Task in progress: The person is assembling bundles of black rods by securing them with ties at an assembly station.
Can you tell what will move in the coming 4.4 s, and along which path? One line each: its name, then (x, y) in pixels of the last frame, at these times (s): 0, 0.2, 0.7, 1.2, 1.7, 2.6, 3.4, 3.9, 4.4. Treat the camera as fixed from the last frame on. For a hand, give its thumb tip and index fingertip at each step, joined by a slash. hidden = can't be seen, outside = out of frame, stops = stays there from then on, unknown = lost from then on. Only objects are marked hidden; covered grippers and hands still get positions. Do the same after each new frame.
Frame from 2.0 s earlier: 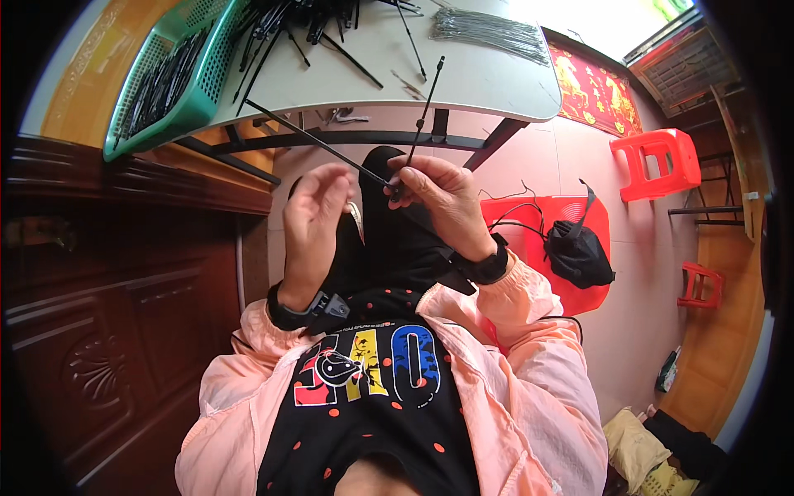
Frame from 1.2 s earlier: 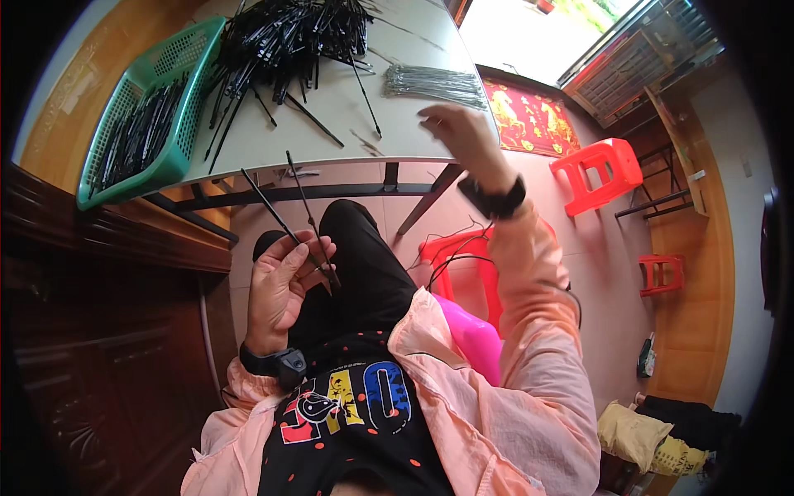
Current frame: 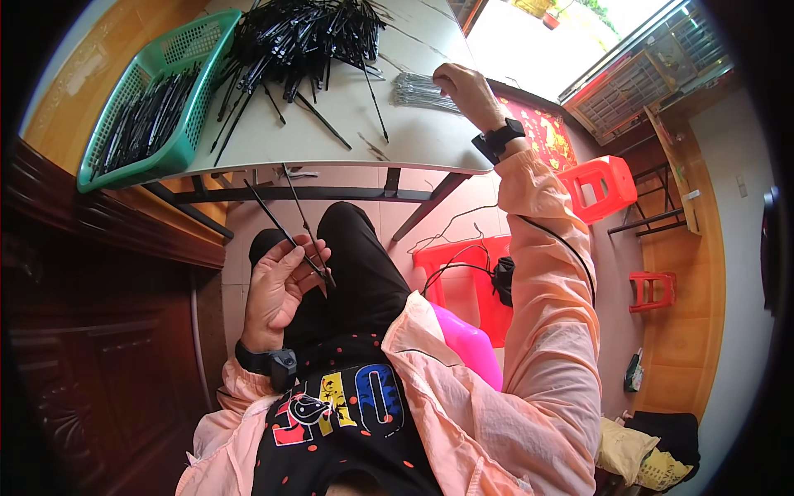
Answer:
black hinged rod: (308, 250) (305, 251) (304, 243) (318, 248) (322, 249) (310, 242) (334, 274) (347, 273) (347, 264)
thin silver wire: hidden (420, 81) (348, 257) (346, 271) (348, 266) (343, 257) (355, 270) (358, 267) (359, 260)
left hand: (298, 250)/(306, 239) (295, 251)/(303, 241) (290, 239)/(303, 230) (304, 244)/(317, 234) (320, 267)/(322, 232) (316, 263)/(313, 229) (321, 304)/(332, 281) (324, 311)/(340, 292) (331, 279)/(338, 280)
right hand: (436, 81)/(435, 80) (429, 79)/(426, 76) (369, 261)/(363, 258) (365, 271)/(362, 271) (363, 265)/(359, 260) (365, 255)/(361, 249) (386, 246)/(385, 238) (393, 232)/(388, 238) (395, 230)/(389, 237)

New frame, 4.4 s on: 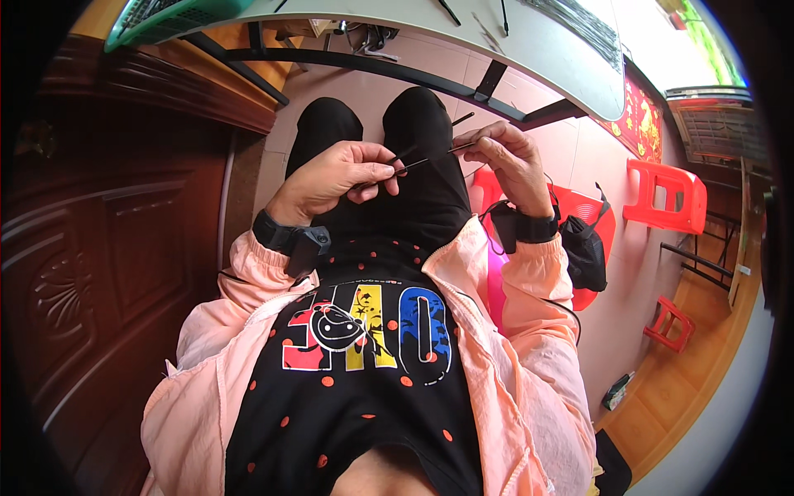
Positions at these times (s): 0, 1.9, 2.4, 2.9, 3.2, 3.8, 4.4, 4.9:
black hinged rod: (416, 157) outside hidden hidden hidden hidden hidden hidden
black hinged rod: (504, 15) (504, 15) (504, 15) (504, 15) (504, 15) outside (495, 6) (419, 66)
folded black rod: (449, 11) (449, 11) (449, 11) (449, 11) outside outside stops
left hand: (392, 170)/(399, 172) (145, 8)/(147, 1) (139, 3)/(135, 4) (139, 10)/(138, 3) (191, 13)/outside (335, 95)/(341, 80) (351, 110)/(359, 101) (353, 54)/(387, 56)

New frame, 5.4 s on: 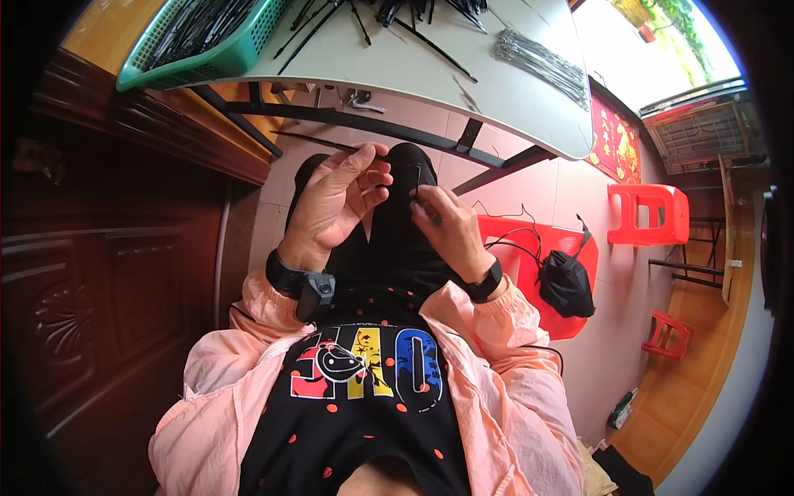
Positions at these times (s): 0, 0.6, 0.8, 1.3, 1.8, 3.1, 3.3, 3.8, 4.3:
black hinged rod: (391, 159) (404, 226) (416, 221) (393, 215) (369, 214) (369, 212) (369, 210) (358, 204) (298, 207)
thin silver wire: hidden hidden hidden hidden hidden (515, 55) (509, 56) (518, 75) (382, 196)
left hand: (361, 149)/(382, 151) (384, 214)/(403, 214) (379, 223)/(395, 221) (370, 221)/(386, 214) (358, 215)/(376, 210) (355, 215)/(362, 206) (353, 215)/(360, 204) (349, 210)/(354, 199) (324, 187)/(333, 172)
right hand: (418, 209)/(420, 195) (425, 206)/(416, 197) (418, 209)/(405, 198) (545, 58)/(542, 50) (543, 58)/(541, 57) (526, 58)/(511, 56) (516, 59)/(504, 59) (529, 87)/(516, 84) (412, 206)/(399, 198)

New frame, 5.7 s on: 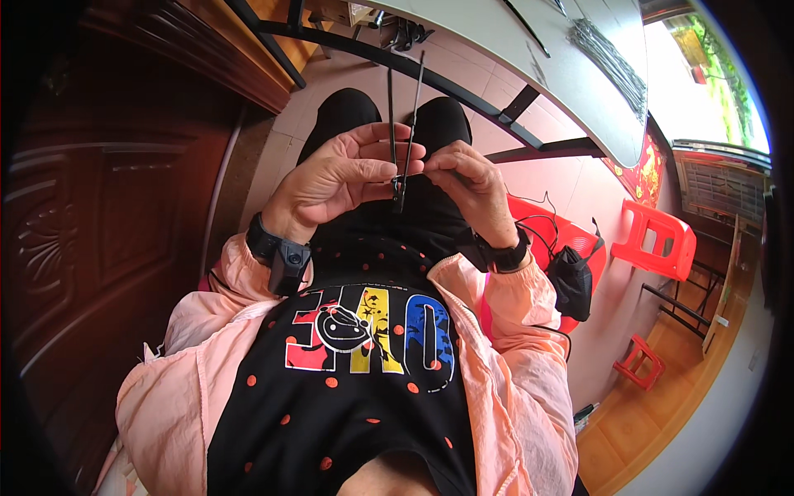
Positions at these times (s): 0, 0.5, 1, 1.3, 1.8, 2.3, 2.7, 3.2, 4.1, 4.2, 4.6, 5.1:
black hinged rod: (401, 143) (399, 138) (390, 128) (389, 129) (392, 124) (396, 125) (392, 113) (407, 159) (417, 162) (416, 161) (419, 151) (263, 12)
thin silver wire: (418, 174) (417, 168) (415, 158) (411, 158) (413, 158) (418, 154) (417, 158) (434, 164) (433, 165) (432, 164) (432, 155) hidden
left hand: (389, 159)/(406, 131) (389, 166)/(407, 122) (386, 159)/(395, 110) (379, 155)/(390, 109) (386, 150)/(398, 114) (389, 146)/(401, 111) (391, 140)/(403, 112) (384, 188)/(401, 163) (387, 178)/(396, 176) (388, 177)/(395, 177) (387, 163)/(394, 163) (261, 35)/(272, 20)
right hand: (433, 177)/(430, 171) (434, 169)/(430, 163) (431, 161)/(429, 154) (428, 161)/(422, 155) (430, 160)/(428, 153) (434, 162)/(432, 153) (447, 162)/(444, 155) (475, 157)/(475, 152) (485, 148)/(472, 152) (484, 147)/(472, 151) (484, 141)/(470, 140) (479, 162)/(468, 136)

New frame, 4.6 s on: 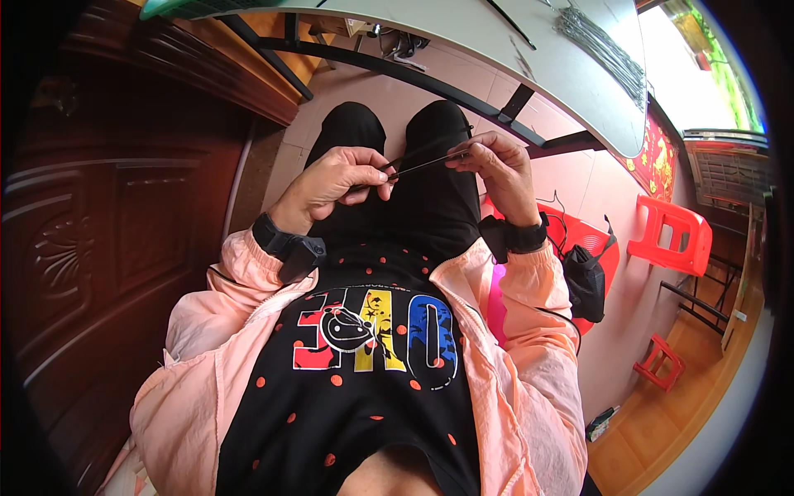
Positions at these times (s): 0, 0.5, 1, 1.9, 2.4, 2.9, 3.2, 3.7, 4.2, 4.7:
black hinged rod: (413, 161) (248, 41) outside hidden hidden hidden hidden hidden hidden hidden
left hand: (383, 174)/(390, 174) (248, 64)/(257, 47) outside (131, 10)/outside (222, 345)/(223, 340) (248, 291)/(250, 280) (266, 235)/(279, 226) (268, 223)/(287, 217) (283, 193)/(305, 197) (299, 186)/(320, 208)
right hand: (477, 147)/(464, 146) (473, 168)/(462, 143) (467, 169)/(457, 150) (465, 171)/(455, 153) (455, 180)/(443, 167) (498, 181)/(490, 168) (559, 264)/(554, 254) (457, 368)/(455, 367) (431, 373)/(428, 373) (401, 401)/(395, 401)

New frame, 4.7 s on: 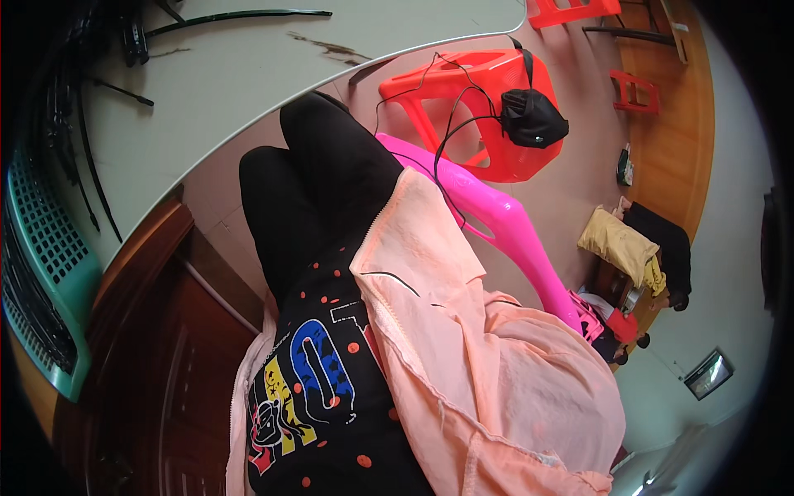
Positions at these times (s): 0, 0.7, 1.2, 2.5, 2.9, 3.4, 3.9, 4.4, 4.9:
black hinged rod: (92, 161) (92, 161) (92, 161) (112, 109) (118, 107) (170, 71) (224, 189) (257, 248) (246, 209)
left hand: (263, 290)/(292, 283) (246, 360)/(250, 351) (169, 395)/(159, 370) (182, 272)/(181, 255) (185, 233)/(186, 214) (179, 229)/(183, 211) (167, 233)/(189, 200) (233, 274)/(247, 239) (272, 242)/(249, 224)
right hand: (473, 324)/(469, 325) (548, 163)/(549, 166) (482, 55)/(457, 45) (188, 159)/(184, 136) (179, 115)/(177, 97) (280, 45)/(282, 33) (366, 86)/(357, 77) (321, 102)/(297, 88) (251, 214)/(246, 192)

